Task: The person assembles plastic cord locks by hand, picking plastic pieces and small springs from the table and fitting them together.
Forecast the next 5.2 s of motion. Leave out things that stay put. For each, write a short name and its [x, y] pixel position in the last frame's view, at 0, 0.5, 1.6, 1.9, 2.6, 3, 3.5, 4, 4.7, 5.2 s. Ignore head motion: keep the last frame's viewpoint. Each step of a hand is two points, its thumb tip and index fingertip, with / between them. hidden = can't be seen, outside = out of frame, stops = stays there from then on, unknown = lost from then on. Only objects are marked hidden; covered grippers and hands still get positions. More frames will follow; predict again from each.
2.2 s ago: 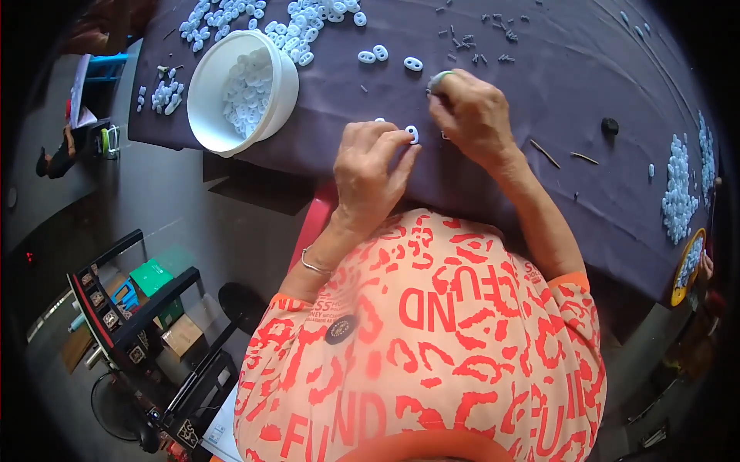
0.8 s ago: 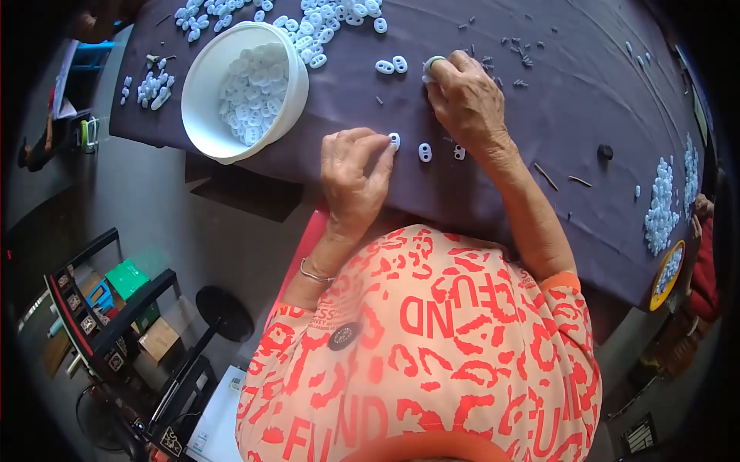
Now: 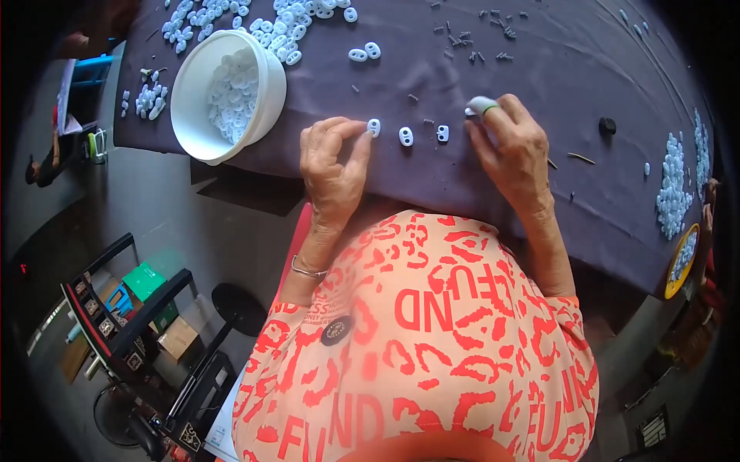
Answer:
small white cord lock plunger: [443, 134] hidden [463, 150] [455, 159] [444, 172] [441, 169] [434, 169] [434, 164] [447, 162] [456, 161]
small metal spring: [428, 121] [428, 121] [440, 137] [442, 159] [438, 172] [436, 170] hidden hidden [430, 159] [435, 161]
left hand: [367, 135]/[362, 128] [384, 135]/[380, 125] [428, 142]/[423, 134] [430, 162]/[422, 139] [431, 177]/[422, 156] [428, 175]/[420, 158] [423, 174]/[418, 157] [424, 164]/[421, 150] [405, 151]/[401, 136] [422, 165]/[423, 155]
right hand: [473, 123]/[479, 112] [444, 144]/[446, 133] [470, 157]/[464, 145] [464, 163]/[456, 156] [455, 175]/[450, 174] [449, 174]/[444, 172] [440, 176]/[438, 177] [440, 169]/[436, 173] unknown

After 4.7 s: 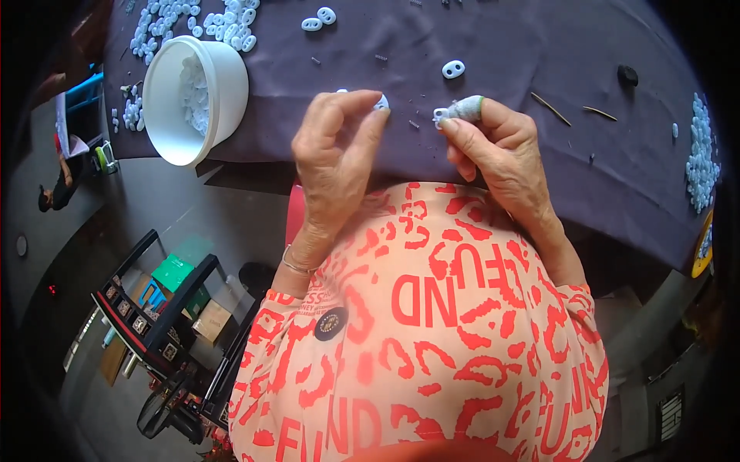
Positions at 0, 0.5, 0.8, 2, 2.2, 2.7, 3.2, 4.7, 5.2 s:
small white cord lock plunger: [434, 125] [444, 123] [443, 125] [465, 112] [466, 112] [438, 127] [429, 140] [430, 135] [438, 129]
small metal spring: [414, 124] [421, 125] [423, 126] hidden hidden [427, 136] [423, 146] [421, 140] [430, 131]
left hand: [384, 119]/[376, 102] [410, 130]/[407, 120] [414, 128]/[408, 124] [402, 83]/[404, 73] [403, 83]/[402, 71] [415, 140]/[408, 111] [415, 150]/[411, 118] [409, 140]/[413, 139] [422, 132]/[420, 138]

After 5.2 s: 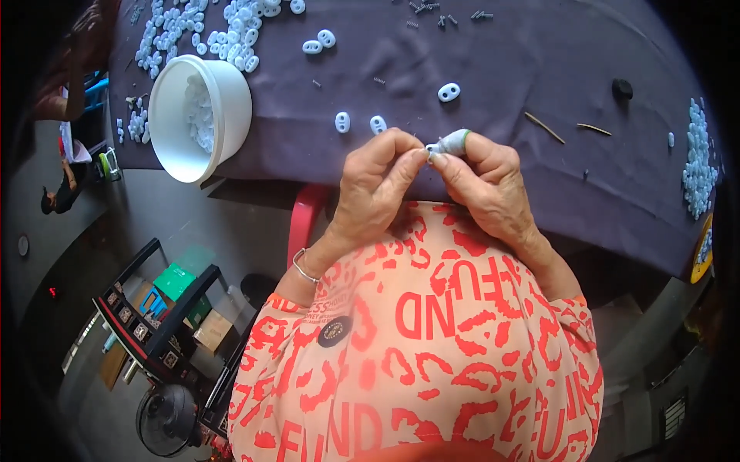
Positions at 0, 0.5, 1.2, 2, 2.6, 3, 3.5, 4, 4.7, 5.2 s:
white oval cord lock shell: [449, 92] [449, 91] [441, 112] [432, 147] [425, 156] [425, 159] [424, 160] [424, 163] [426, 165] [418, 158]
small white cord lock plunger: [434, 151] [479, 132] [492, 136] [472, 141] [451, 152] [445, 155] [439, 157] [435, 161] [434, 166] [426, 156]
small metal spring: [425, 154] [465, 133] [478, 135] [458, 144] [441, 155] [438, 158] hidden hidden hidden hidden
left hand: [418, 155]/[417, 160] [437, 97]/[425, 84] [408, 119]/[398, 110] [431, 144]/[431, 139] [419, 152]/[425, 146] [419, 158]/[422, 148] [418, 159]/[420, 150] [419, 162]/[422, 155] [423, 170]/[424, 161] [413, 158]/[415, 153]
right hand: [437, 157]/[433, 161] [482, 140]/[474, 145] [496, 143]/[485, 146] [480, 147]/[471, 148] [459, 158]/[455, 158] [453, 162]/[451, 164] [447, 163]/[448, 169] [443, 166]/[448, 174] [440, 171]/[442, 179] [436, 159]/[433, 162]

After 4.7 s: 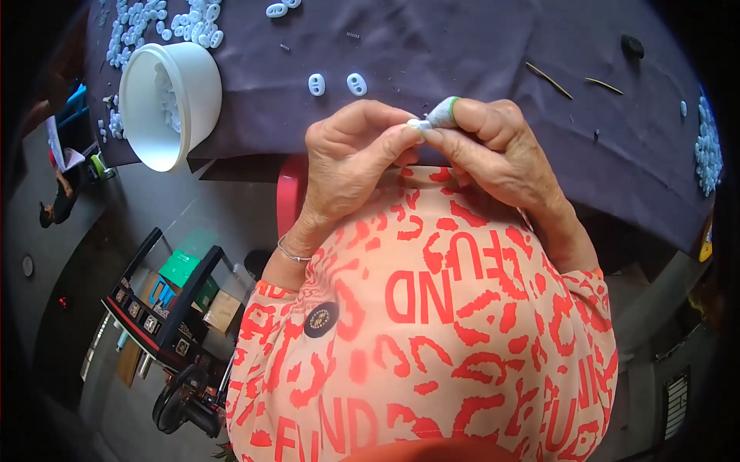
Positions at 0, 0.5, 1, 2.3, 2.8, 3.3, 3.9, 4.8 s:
white oval cord lock shell: [415, 125] [406, 117] [413, 127] [409, 116] [405, 122] [401, 125] [380, 122] hidden
left hand: [411, 130]/[412, 121] [399, 117]/[402, 112] [407, 128]/[408, 119] [393, 115]/[401, 116] [393, 126]/[397, 122] [392, 125]/[398, 124] [361, 121]/[365, 117] [313, 14]/outside
right hand: [432, 130]/[434, 139] [425, 117]/[423, 120] [432, 126]/[436, 131] [414, 131]/[437, 128] [408, 140]/[428, 138] [407, 142]/[429, 142] [412, 137]/[415, 117] [433, 85]/[437, 79]

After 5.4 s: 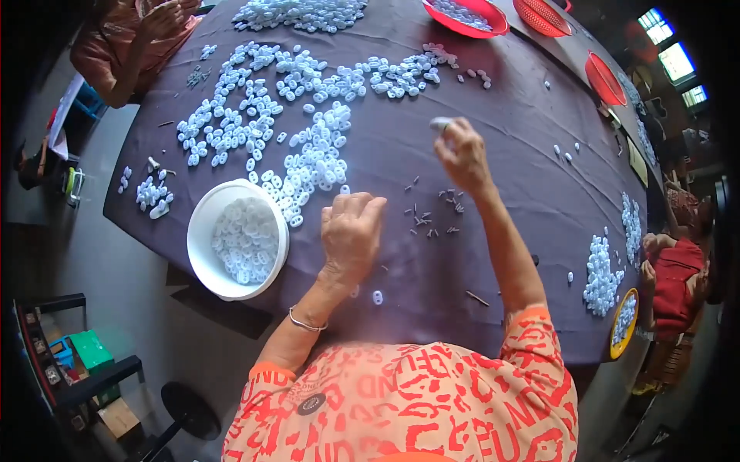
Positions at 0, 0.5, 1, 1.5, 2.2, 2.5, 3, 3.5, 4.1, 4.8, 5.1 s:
bunch of white cord lock pieces: [410, 72] [410, 72] [389, 100] [400, 108] [400, 109] [392, 106] [379, 126] [359, 236] [364, 244] [375, 243] [375, 243]
left hand: [369, 213]/[371, 198] [356, 209]/[349, 182] [352, 216]/[354, 189] [353, 216]/[343, 185] [361, 212]/[351, 185] [368, 218]/[370, 196] [356, 200]/[342, 172] [335, 183]/[337, 167] [328, 202]/[332, 193] [362, 243]/[360, 229] [323, 245]/[324, 233]
right hand: [437, 140]/[434, 128] [446, 61]/[456, 52] [392, 102]/[391, 81] [456, 69]/[461, 59] [424, 108]/[428, 103] [409, 105]/[414, 102] [381, 124]/[385, 120] [373, 253]/[374, 248] [382, 254]/[379, 248] [378, 187]/[378, 176] [385, 215]/[381, 206]

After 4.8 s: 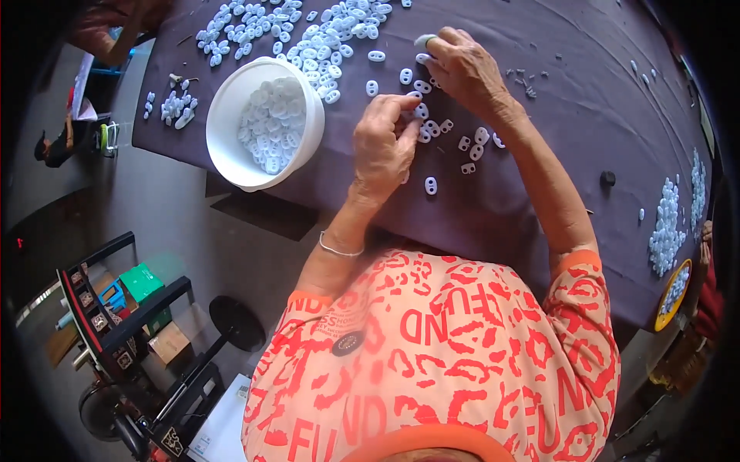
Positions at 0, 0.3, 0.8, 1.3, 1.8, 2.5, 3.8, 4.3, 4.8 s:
bunch of white cord lock pieces: [430, 121] [430, 121] [414, 107] [420, 100] stops
white oval cord lock shell: hidden hidden hidden hidden [419, 125] [397, 132] [379, 120] stops
left hand: [412, 121]/[409, 103] [365, 122]/[365, 108] [370, 132]/[366, 118] [369, 131]/[364, 117] [372, 132]/[368, 118] [400, 139]/[391, 129] [452, 173]/[451, 165] [454, 174]/[455, 167] [456, 172]/[458, 164]
right hand: [430, 60]/[429, 48] [439, 88]/[433, 76] [401, 102]/[394, 88] [407, 134]/[409, 129] [469, 143]/[471, 135] [437, 127]/[441, 113] [500, 184]/[502, 173] [519, 181]/[517, 167] [503, 174]/[508, 162]

